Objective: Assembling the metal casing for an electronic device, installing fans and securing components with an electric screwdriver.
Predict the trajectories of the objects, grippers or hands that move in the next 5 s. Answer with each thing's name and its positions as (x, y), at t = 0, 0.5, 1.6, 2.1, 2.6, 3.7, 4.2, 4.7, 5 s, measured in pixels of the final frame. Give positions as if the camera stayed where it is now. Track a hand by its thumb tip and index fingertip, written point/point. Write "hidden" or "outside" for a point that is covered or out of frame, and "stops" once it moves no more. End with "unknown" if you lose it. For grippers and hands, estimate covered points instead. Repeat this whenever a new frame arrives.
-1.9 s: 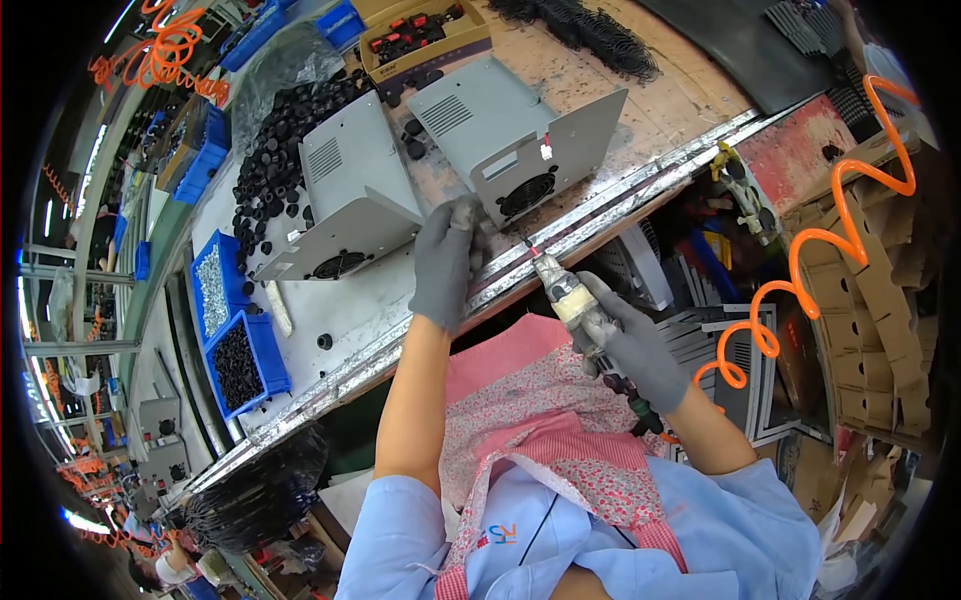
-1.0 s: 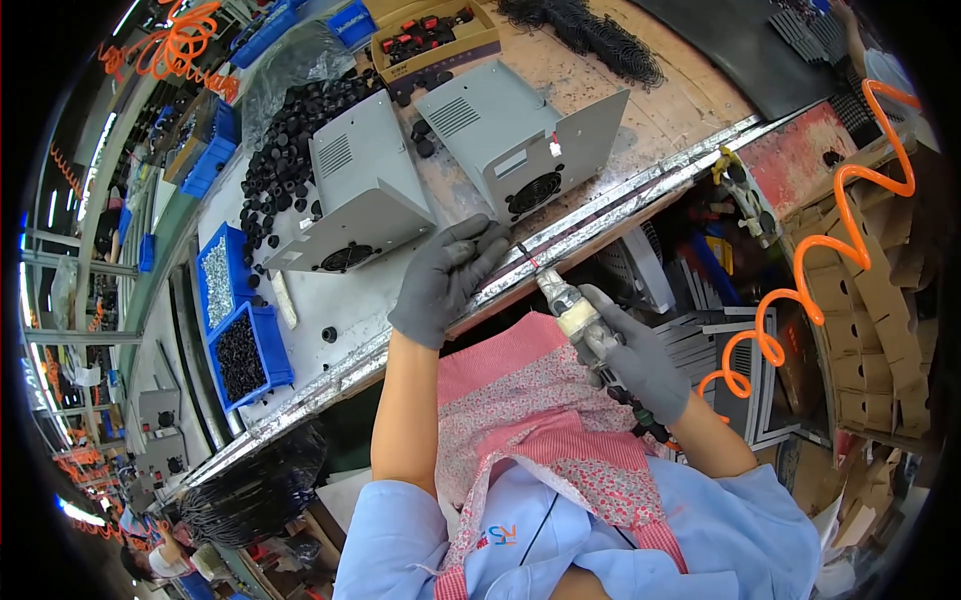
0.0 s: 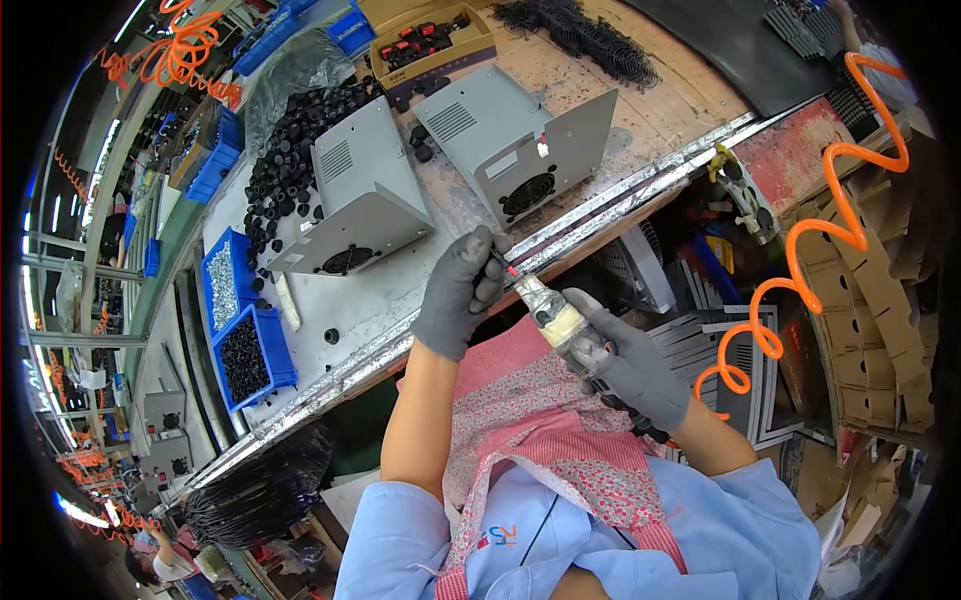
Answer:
powered screwdriver: (568, 330) (607, 289) (686, 269) (764, 209) (732, 123) hidden hidden hidden hidden
grey metal casing with fan: (506, 144) (504, 144) (507, 141) (507, 141) (507, 140) (510, 185) (502, 185) (498, 174) (499, 183)
small black screw: (500, 259) (552, 207) hidden hidden hidden hidden hidden hidden hidden
left hand: (477, 236)/(502, 244) (492, 216)/(481, 203) (251, 340)/(235, 332) (228, 369)/(220, 368) (515, 234)/(482, 191) (519, 277)/(500, 249) (522, 273)/(500, 249) (526, 260)/(499, 240) (527, 272)/(503, 247)
right hand: (583, 350)/(569, 296) (619, 304)/(614, 263) (693, 281)/(692, 246) (772, 235)/(779, 198) (692, 123)/(699, 109) (464, 47)/(459, 24) (455, 35)/(461, 31) (453, 37)/(457, 35) (473, 33)/(452, 31)

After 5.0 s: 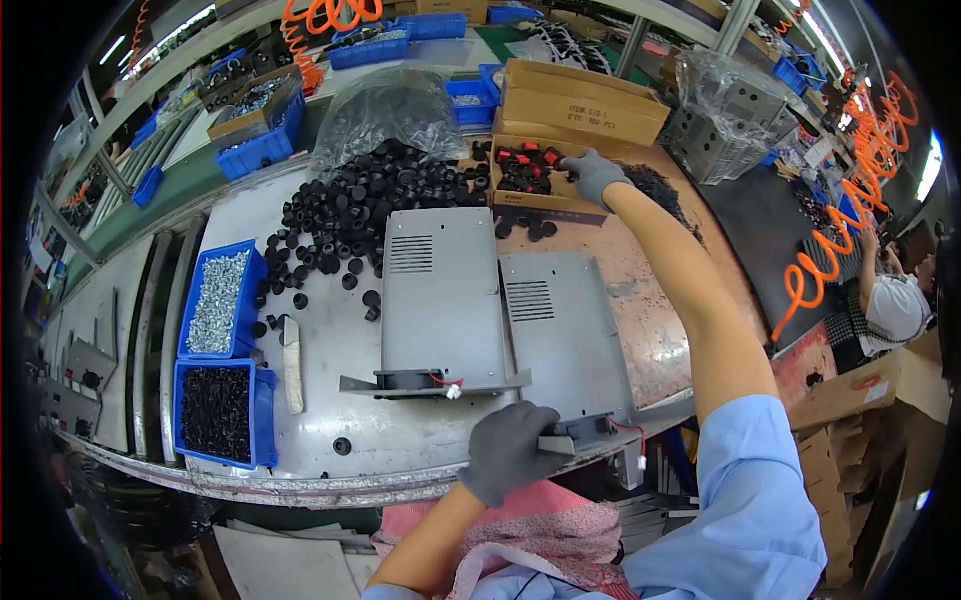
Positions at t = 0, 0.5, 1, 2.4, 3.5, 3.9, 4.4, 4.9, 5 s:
grey metal casing with fan: (565, 357) (569, 356) (563, 348) (585, 371) (572, 394) stops
grey metal casing with fan: (441, 307) (441, 307) (441, 307) (441, 307) (432, 334) (412, 352) (400, 352) (383, 354) (386, 351)
red rocker switch: hidden (551, 156) (658, 447) (589, 424) (593, 457) stops
red rocker switch: hidden hidden hidden hidden (492, 482) (420, 451) (424, 423) (425, 429) (430, 420)
left hand: (566, 451)/(553, 422) (559, 452)/(559, 421) (564, 432)/(548, 400) (563, 426)/(542, 371) (406, 412)/(396, 372) (415, 468)/(407, 401) (453, 443)/(420, 389) (441, 418)/(401, 376) (437, 410)/(398, 374)
right hand: (582, 179)/(562, 165) (555, 169)/(552, 162) (677, 475)/(650, 402) (592, 443)/(624, 401) (476, 481)/(487, 445) (436, 443)/(455, 421) (466, 428)/(474, 398) (446, 405)/(448, 380) (449, 400)/(452, 377)

